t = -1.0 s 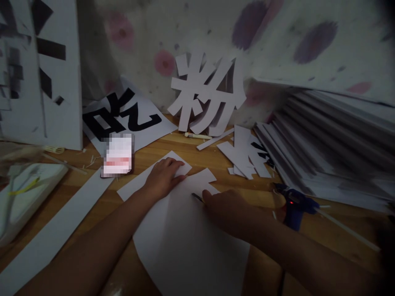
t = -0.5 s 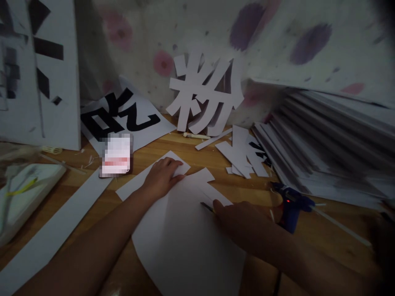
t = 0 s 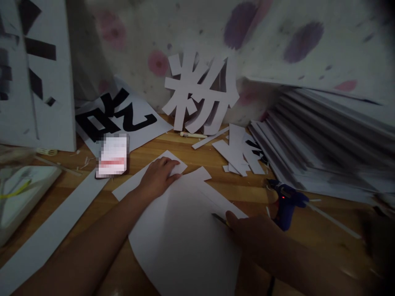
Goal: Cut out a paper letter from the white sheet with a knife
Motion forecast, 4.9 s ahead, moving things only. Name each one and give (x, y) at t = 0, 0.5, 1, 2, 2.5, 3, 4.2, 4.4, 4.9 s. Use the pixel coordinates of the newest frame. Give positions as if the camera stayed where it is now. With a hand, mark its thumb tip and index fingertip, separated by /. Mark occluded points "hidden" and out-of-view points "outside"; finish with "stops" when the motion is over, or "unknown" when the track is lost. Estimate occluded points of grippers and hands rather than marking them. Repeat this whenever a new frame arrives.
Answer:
yellow and black utility knife: (225, 222) (235, 223) (194, 194) (192, 194) (209, 209) (224, 223) (196, 195) stops
right hand: (244, 234)/(227, 217) (247, 230)/(239, 229) (196, 198)/(199, 198) (198, 196)/(199, 196) (222, 214)/(219, 212) (235, 228)/(228, 223) (198, 199)/(201, 200) stops

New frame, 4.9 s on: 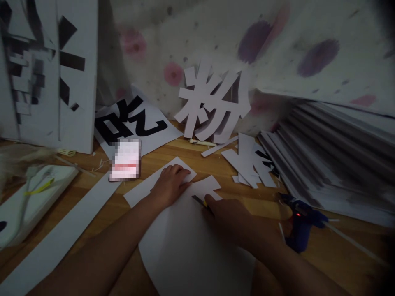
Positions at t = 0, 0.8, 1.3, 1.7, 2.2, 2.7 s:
yellow and black utility knife: (204, 205) (220, 222) (235, 236) (242, 246) (258, 227) (244, 247)
large white sheet with notches: (194, 235) (194, 235) (194, 235) (194, 235) (197, 242) (187, 240)
right hand: (206, 208)/(208, 208) (231, 229)/(228, 227) (251, 249)/(237, 234) (254, 254)/(246, 247) (254, 234)/(252, 219) (243, 260)/(238, 240)

